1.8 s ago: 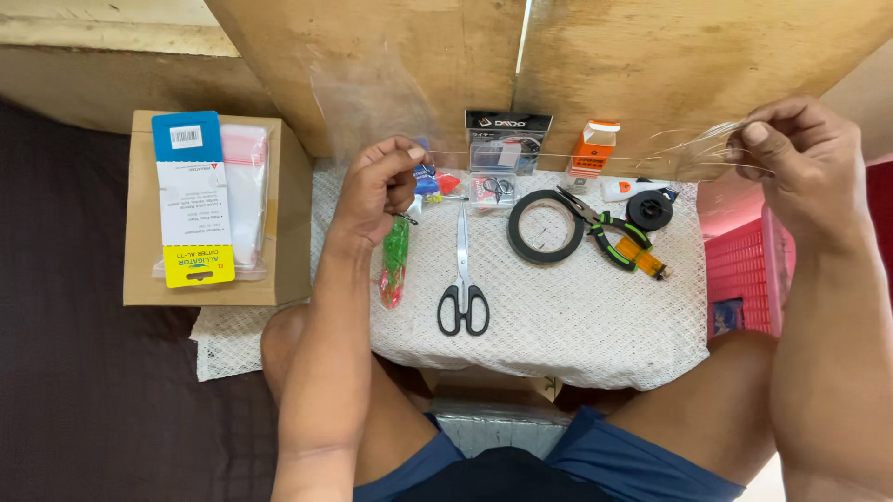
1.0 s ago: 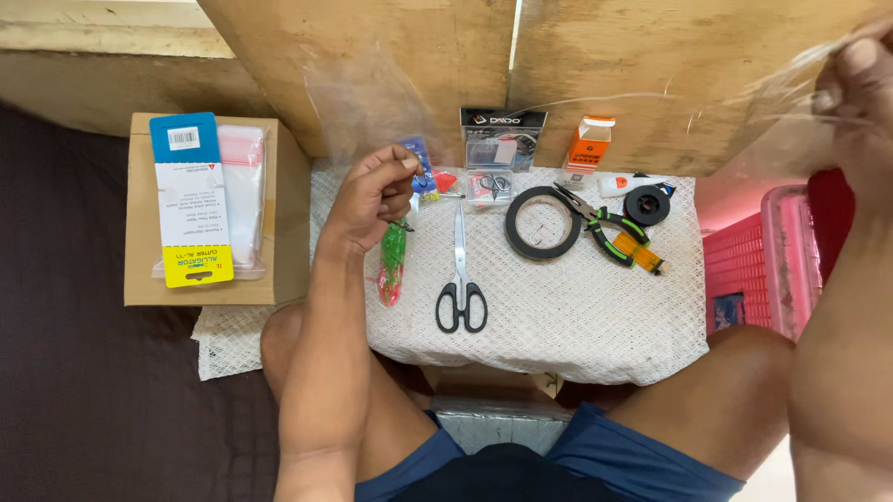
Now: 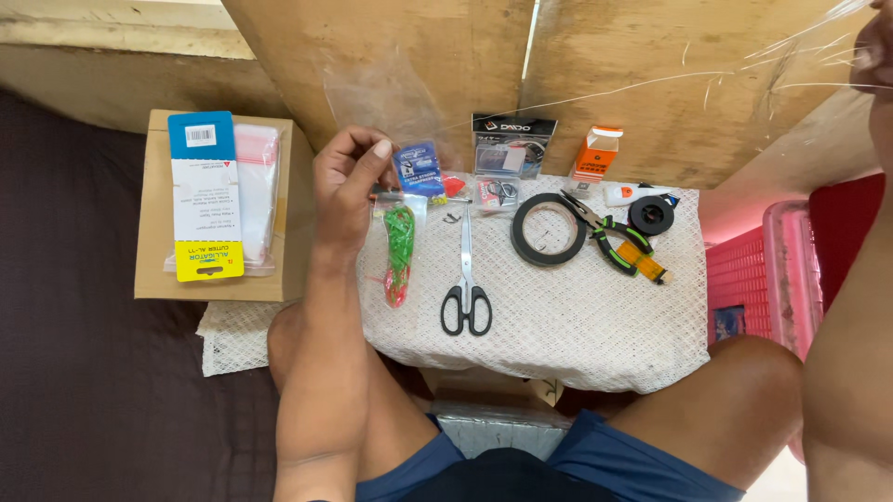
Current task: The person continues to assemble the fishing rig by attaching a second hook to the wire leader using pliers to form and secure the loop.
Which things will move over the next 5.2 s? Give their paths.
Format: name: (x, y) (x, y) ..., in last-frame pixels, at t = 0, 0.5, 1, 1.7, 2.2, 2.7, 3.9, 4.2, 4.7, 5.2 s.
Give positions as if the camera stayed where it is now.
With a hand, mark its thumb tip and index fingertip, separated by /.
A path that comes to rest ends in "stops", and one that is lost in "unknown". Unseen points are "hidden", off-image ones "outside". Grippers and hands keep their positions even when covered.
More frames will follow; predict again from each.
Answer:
green and black pliers: (606, 230) (606, 230) (606, 230) (606, 230) (606, 230) (606, 228) (632, 207) (569, 232) (570, 224) (570, 217)
coil of thin silver wire: (745, 86) (711, 77) (660, 87) (619, 106) (549, 225) stops
wire leader with hook: (405, 139) (424, 202) (449, 245) (533, 141) (526, 176) (524, 198) (530, 186) (537, 197) (549, 211) (551, 213)
left hand: (386, 143)/(388, 151) (401, 175)/(403, 175) (412, 160)/(411, 149) (541, 145)/(537, 149) (521, 180)/(525, 180) (527, 196)/(524, 195) (529, 186)/(523, 182) (542, 196)/(537, 190) (541, 211)/(539, 205) (541, 217)/(540, 211)

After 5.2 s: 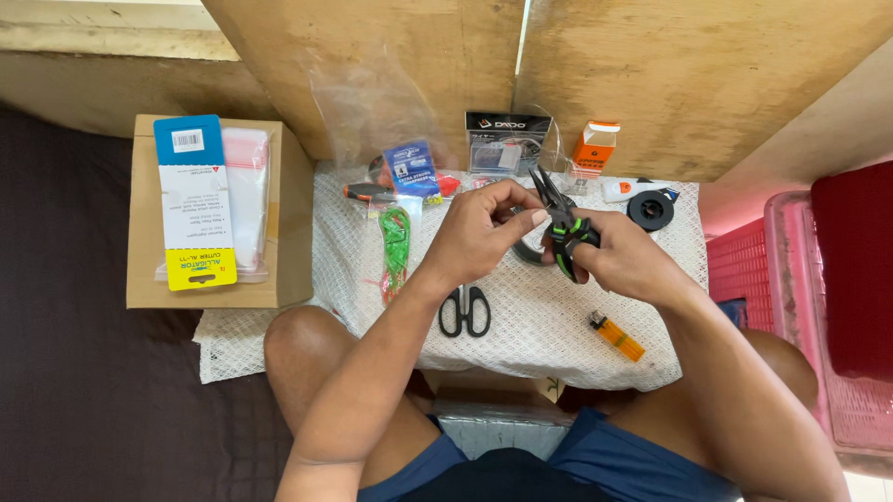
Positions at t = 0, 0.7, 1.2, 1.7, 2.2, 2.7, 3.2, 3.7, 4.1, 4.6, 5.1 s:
green and black pliers: (565, 223) (563, 225) (562, 231) (622, 220) (633, 242) (613, 249) stops
coil of thin silver wire: (546, 225) (546, 225) (546, 225) (546, 225) (546, 225) (546, 225) (542, 225) (646, 210) stops
wire leader with hook: (547, 212) (548, 212) (549, 218) (511, 174) (437, 147) (371, 137) (422, 151) (442, 154) (435, 155) (421, 156) (438, 156)
left hand: (537, 217)/(536, 212) (536, 216)/(538, 210) (542, 221)/(542, 218) (515, 181)/(513, 175) (434, 151)/(435, 147) (366, 143)/(367, 133) (414, 155)/(414, 147) (438, 163)/(433, 163) (433, 162)/(429, 163) (420, 163)/(419, 155) (433, 163)/(432, 155)
right hand: (570, 249)/(545, 253) (565, 260)/(539, 257) (559, 267)/(545, 264) (618, 247)/(599, 237) (632, 258)/(662, 246) (613, 240)/(638, 211) (544, 267)/(545, 233) (623, 217)/(636, 206) (630, 220)/(657, 173) (511, 233)/(509, 224) (548, 243)/(538, 237)

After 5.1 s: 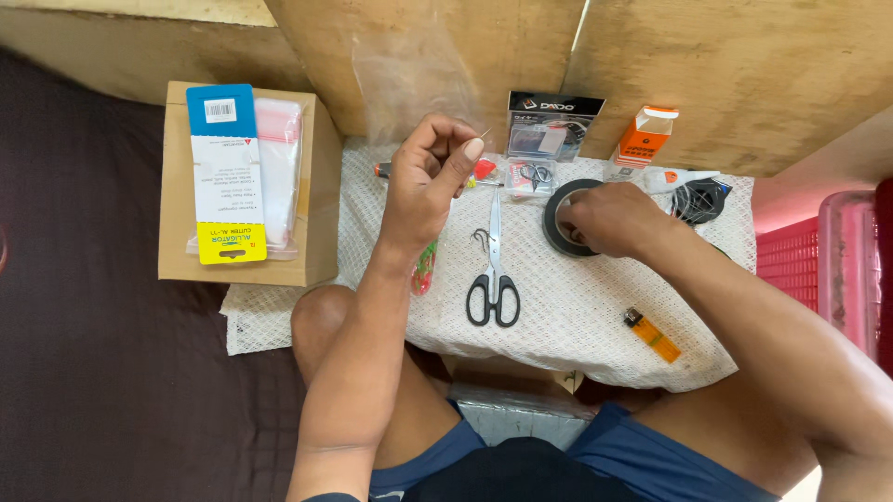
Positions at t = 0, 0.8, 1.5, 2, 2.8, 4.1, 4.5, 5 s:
wire leader with hook: (481, 137) (498, 151) (531, 190) (461, 142) (465, 137) (452, 167) (436, 166) (429, 160)
small black fishing hook: hidden (588, 183) (534, 195) (464, 153) (455, 152) hidden (397, 128) (385, 122)
left hand: (476, 144)/(475, 135) (491, 156)/(485, 135) (530, 191)/(536, 184) (454, 147)/(455, 143) (449, 140)/(449, 140) (411, 120)/(412, 119) (369, 113)/(371, 118) (354, 110)/(354, 114)
right hand: (583, 232)/(573, 225) (591, 185)/(598, 177) (545, 198)/(545, 189) (489, 234)/(490, 222) (487, 236)/(492, 229) (521, 206)/(515, 194) (526, 187)/(528, 180) (526, 163)/(528, 157)

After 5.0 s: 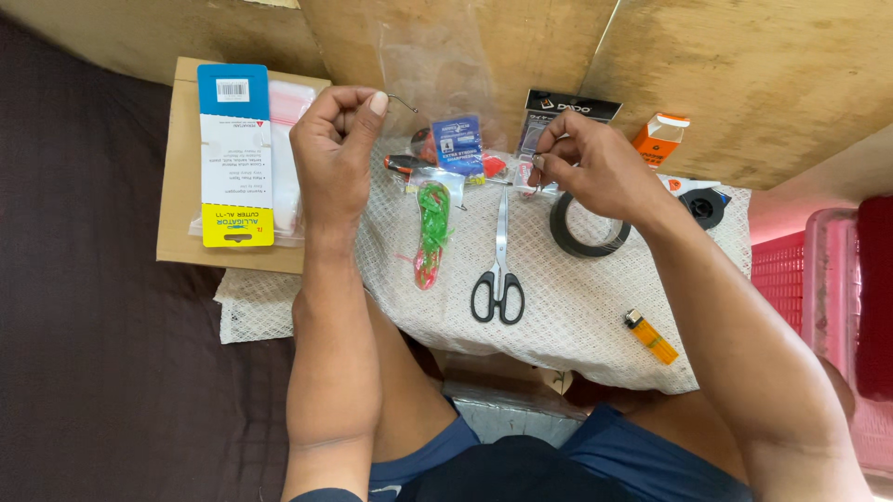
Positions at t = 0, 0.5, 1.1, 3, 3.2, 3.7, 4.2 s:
wire leader with hook: (449, 153) (458, 153) (558, 165) (564, 128) (567, 131) (556, 148) (536, 168)
small black fishing hook: (416, 110) (482, 210) (551, 170) (531, 209) stops
left hand: (380, 98)/(379, 102) (390, 101)/(390, 104) (435, 104)/(433, 112) (508, 181)/(516, 192) (512, 181)/(530, 183) (510, 177)/(539, 176) (517, 174)/(539, 176)
right hand: (542, 163)/(544, 157) (552, 151)/(548, 142) (707, 148)/(707, 143) outside/(740, 9) (652, 19)/(618, 34) (623, 49)/(584, 45) (559, 93)/(552, 75)

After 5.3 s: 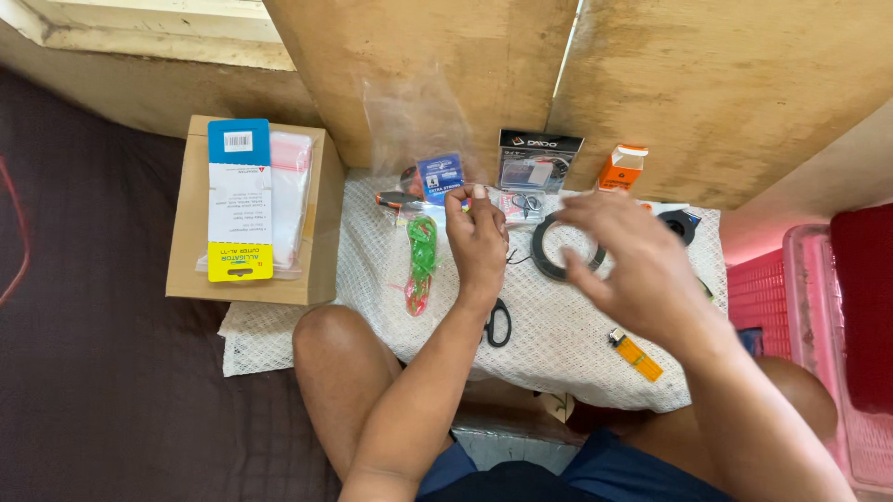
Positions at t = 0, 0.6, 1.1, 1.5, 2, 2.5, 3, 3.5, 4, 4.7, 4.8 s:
wire leader with hook: (502, 234) (513, 237) (578, 197) (616, 196) (601, 194) (586, 209) (567, 205) (586, 196) (592, 203) (576, 217) (573, 212)
small black fishing hook: (513, 257) (521, 251) (636, 214) (648, 218) hidden hidden hidden hidden hidden hidden hidden
left hand: (477, 190)/(481, 193) (490, 192)/(498, 193) (486, 176)/(489, 182) (527, 206)/(550, 189) (529, 198)/(561, 181) (580, 224)/(574, 191) (542, 194)/(539, 187) (508, 180)/(505, 179) (500, 183)/(493, 185) (568, 221)/(564, 213) (560, 214)/(557, 204)
right hand: (567, 250)/(558, 212) (527, 253)/(525, 245) (644, 205)/(650, 214) (654, 212)/(663, 223) (627, 221)/(626, 221) (583, 207)/(580, 204) (582, 211)/(578, 201) (669, 213)/(660, 209) (685, 227)/(677, 229) (588, 216)/(586, 209) (595, 218)/(589, 211)

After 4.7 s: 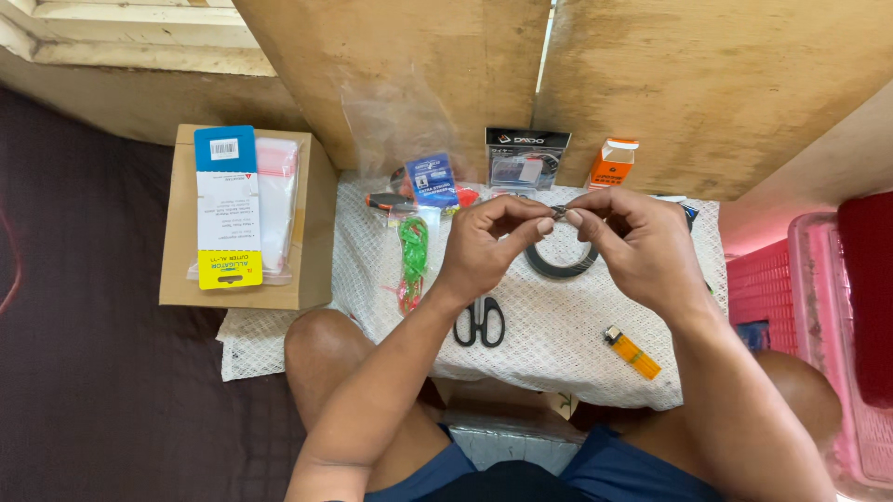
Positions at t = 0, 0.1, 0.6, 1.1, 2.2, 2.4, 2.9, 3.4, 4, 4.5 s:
wire leader with hook: (558, 216) (556, 212) (558, 214) (560, 217) (582, 225) (575, 235) (576, 242) (555, 242) (560, 262) (563, 258)
small black fishing hook: hidden hidden hidden hidden hidden hidden (572, 226) (559, 236) (562, 262) (569, 258)
left hand: (550, 221)/(547, 213) (542, 214)/(540, 204) (538, 212)/(533, 195) (539, 220)/(528, 202) (571, 213)/(574, 212) (566, 230)/(568, 240) (562, 242)/(566, 241) (534, 231)/(540, 233) (554, 261)/(553, 241) (553, 250)/(553, 249)
right hand: (570, 215)/(568, 209) (578, 217)/(572, 210) (581, 217)/(581, 209) (580, 217)/(585, 212) (592, 232)/(591, 225) (584, 236)/(582, 232) (589, 233)/(592, 224) (580, 244)/(574, 237) (576, 257)/(571, 258) (574, 261)/(575, 253)

